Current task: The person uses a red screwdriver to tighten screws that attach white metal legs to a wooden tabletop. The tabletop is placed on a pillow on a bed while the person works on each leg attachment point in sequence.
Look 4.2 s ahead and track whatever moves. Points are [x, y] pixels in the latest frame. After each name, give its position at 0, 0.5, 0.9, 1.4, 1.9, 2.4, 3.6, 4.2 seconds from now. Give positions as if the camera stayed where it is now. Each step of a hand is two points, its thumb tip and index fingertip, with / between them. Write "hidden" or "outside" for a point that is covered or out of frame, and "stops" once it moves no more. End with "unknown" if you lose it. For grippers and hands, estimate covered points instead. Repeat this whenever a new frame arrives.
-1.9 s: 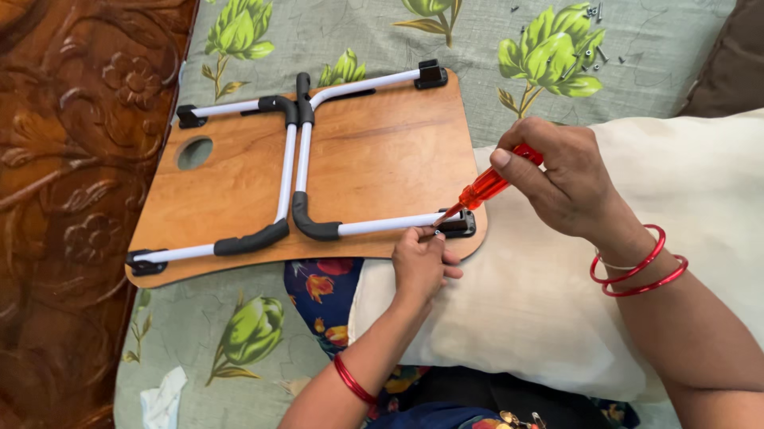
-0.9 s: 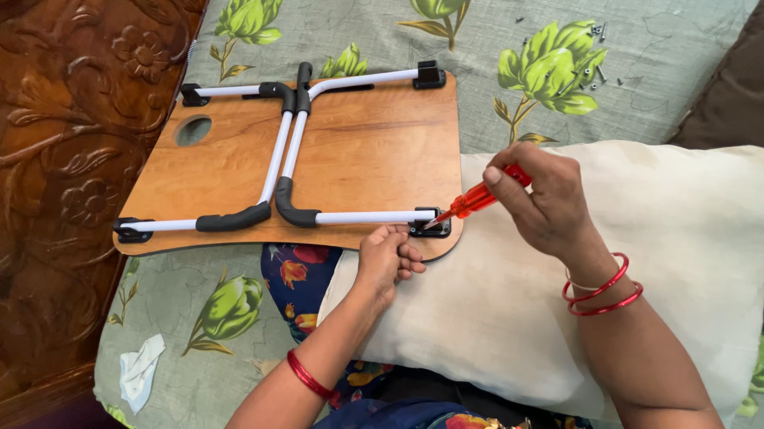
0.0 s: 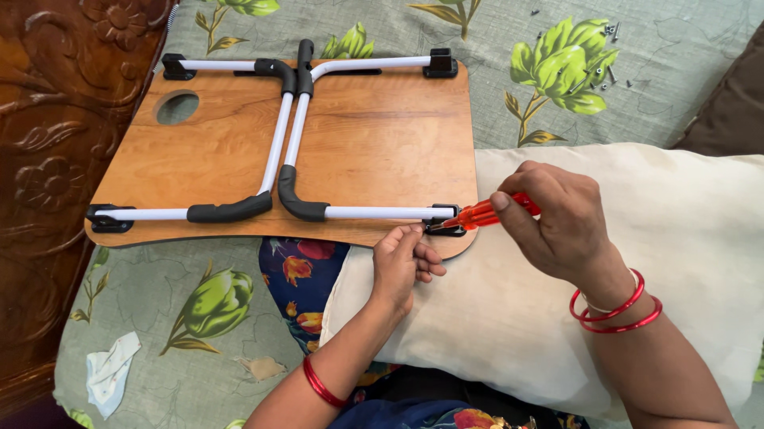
red screwdriver: [482, 213] [477, 211] [473, 216] [463, 234] [481, 218] [482, 219] [507, 211] [507, 211]
left hand: [416, 225]/[425, 241] [417, 223]/[427, 239] [417, 220]/[427, 236] [417, 216]/[432, 231] [418, 213]/[440, 225] [420, 213]/[443, 223] [422, 211]/[445, 222] [420, 211]/[442, 216]
right hand: [497, 193]/[508, 195] [484, 211]/[496, 196] [486, 223]/[494, 205] [463, 263]/[479, 223] [514, 228]/[504, 210] [504, 231]/[508, 219] [515, 210]/[522, 174] [524, 209]/[521, 177]

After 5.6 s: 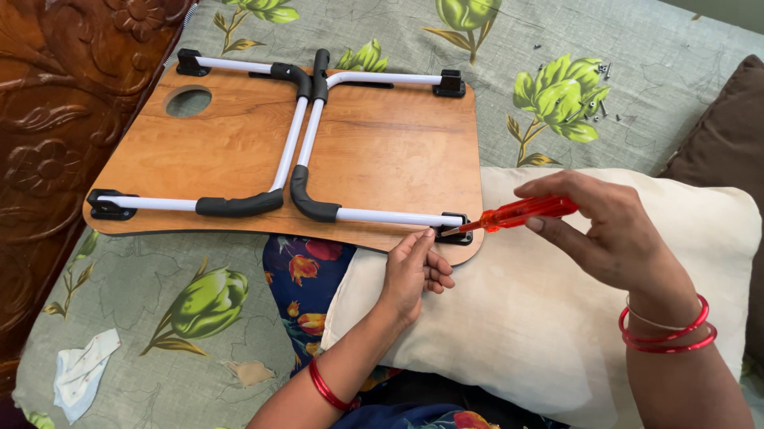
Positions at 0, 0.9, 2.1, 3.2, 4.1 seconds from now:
red screwdriver: [511, 216] [509, 226] [594, 193] [516, 195] [405, 229]
wooden lap table with white folding legs: [301, 156] [301, 156] [301, 156] [301, 156] [307, 188]
left hand: [428, 230]/[441, 243] [422, 220]/[444, 233] [459, 225]/[449, 231] [365, 177]/[353, 162] [314, 210]/[292, 189]
right hand: [531, 221]/[529, 195] [527, 237]/[520, 217] [674, 147]/[639, 168] [514, 221]/[515, 202] [410, 253]/[421, 237]

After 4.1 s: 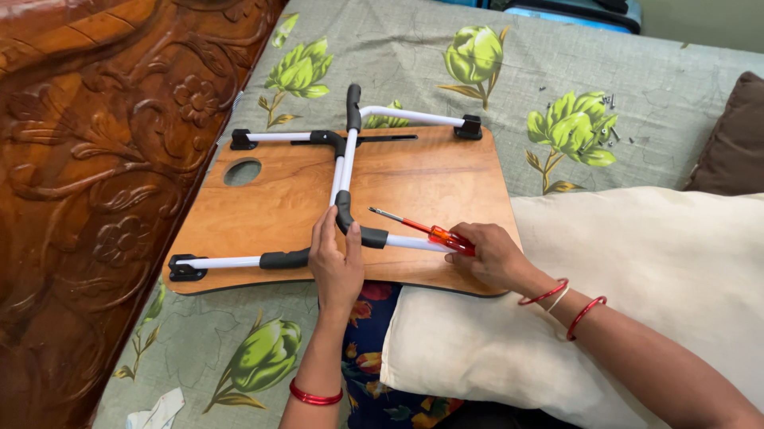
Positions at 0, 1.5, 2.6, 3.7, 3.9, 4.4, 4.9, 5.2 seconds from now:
red screwdriver: [439, 236] [570, 168] [552, 211] [532, 196] [523, 196] [506, 204] [501, 212] [501, 205]
left hand: [356, 225]/[335, 208] [451, 204]/[445, 196] [436, 214]/[445, 219] [535, 223]/[526, 189] [536, 212]/[527, 200] [508, 222]/[502, 215] [499, 232]/[509, 226] [498, 232]/[501, 231]
right hand: [446, 257]/[454, 242] [609, 145]/[612, 127] [585, 199]/[571, 172] [558, 151]/[525, 167] [531, 159]/[499, 163] [490, 143]/[484, 144] [480, 152]/[468, 158] [468, 160]/[471, 159]

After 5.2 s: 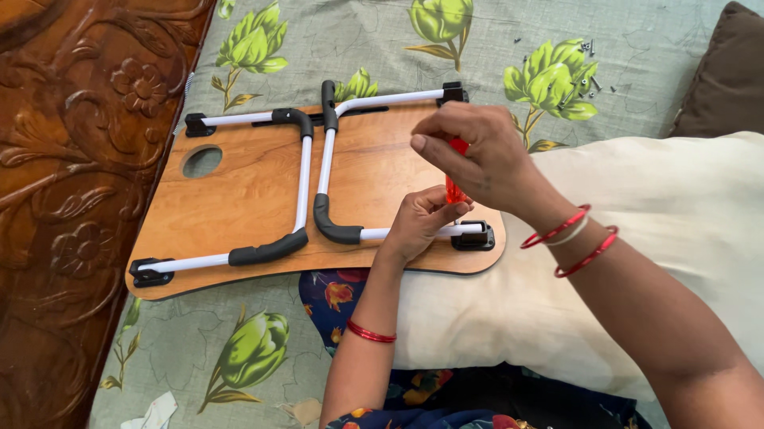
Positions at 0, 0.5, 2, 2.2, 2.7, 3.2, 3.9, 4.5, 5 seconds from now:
right hand: [417, 142]/[423, 139] [424, 162]/[471, 160] [456, 159]/[445, 151] [451, 160]/[442, 153] [449, 155]/[454, 149] [452, 148]/[458, 142] [444, 160]/[447, 136] [434, 161]/[468, 165] [458, 182]/[457, 172]

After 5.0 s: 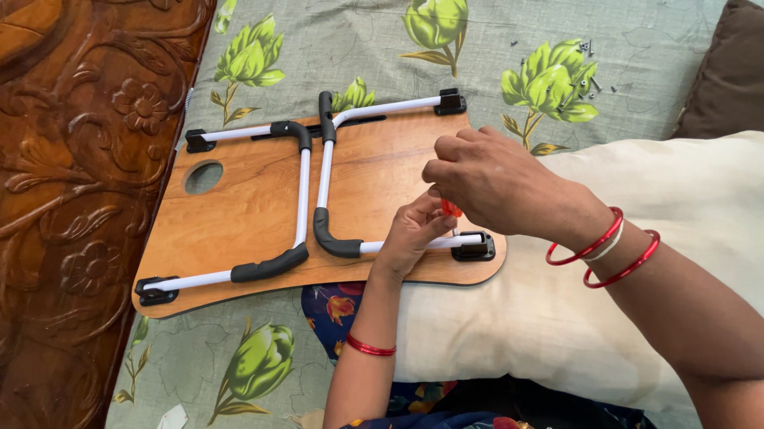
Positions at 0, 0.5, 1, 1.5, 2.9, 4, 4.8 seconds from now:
red screwdriver: [450, 204] [448, 201] [450, 200] [445, 201] [448, 198] [460, 198] [464, 191]
left hand: [453, 219]/[458, 210] [457, 215]/[466, 205] [456, 218]/[462, 216] [456, 219]/[460, 210] [459, 218]/[455, 216] [468, 219]/[462, 221] [472, 221]/[459, 226]
right hand: [450, 195]/[448, 185] [427, 183]/[442, 175] [427, 194]/[429, 173] [425, 187]/[427, 169] [425, 185]/[424, 166] [438, 168]/[448, 164] [439, 170]/[446, 158]

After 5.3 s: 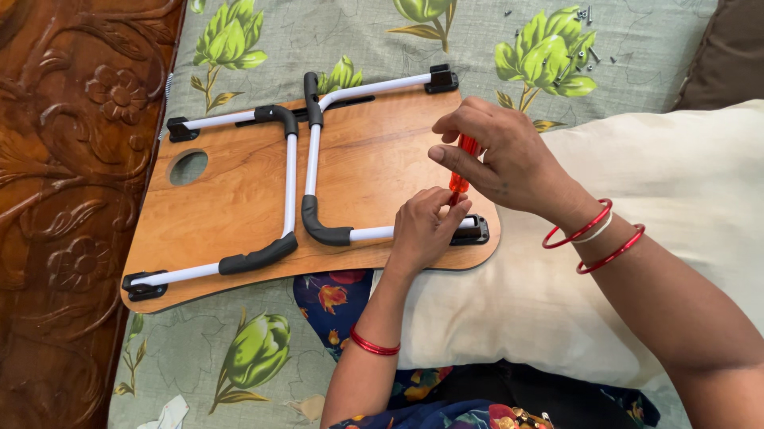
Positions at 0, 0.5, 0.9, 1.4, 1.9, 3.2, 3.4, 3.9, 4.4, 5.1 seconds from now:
red screwdriver: [462, 170] [467, 170] [475, 165] [474, 167] [476, 167] [479, 167] [479, 167] [480, 166] [482, 164] [488, 164]
left hand: [469, 201]/[459, 205] [469, 203]/[462, 202] [472, 208]/[463, 201] [468, 207]/[463, 205] [472, 210]/[460, 208] [468, 209]/[460, 209] [470, 210]/[460, 209] [474, 210]/[461, 207] stops
right hand: [433, 153]/[445, 136] [441, 146]/[449, 133] [453, 135]/[464, 131] [450, 136]/[461, 132] [452, 137]/[463, 132] [457, 135]/[467, 131] [457, 134]/[467, 130] [460, 131]/[472, 127] [468, 124]/[481, 127] [491, 125]/[491, 133]

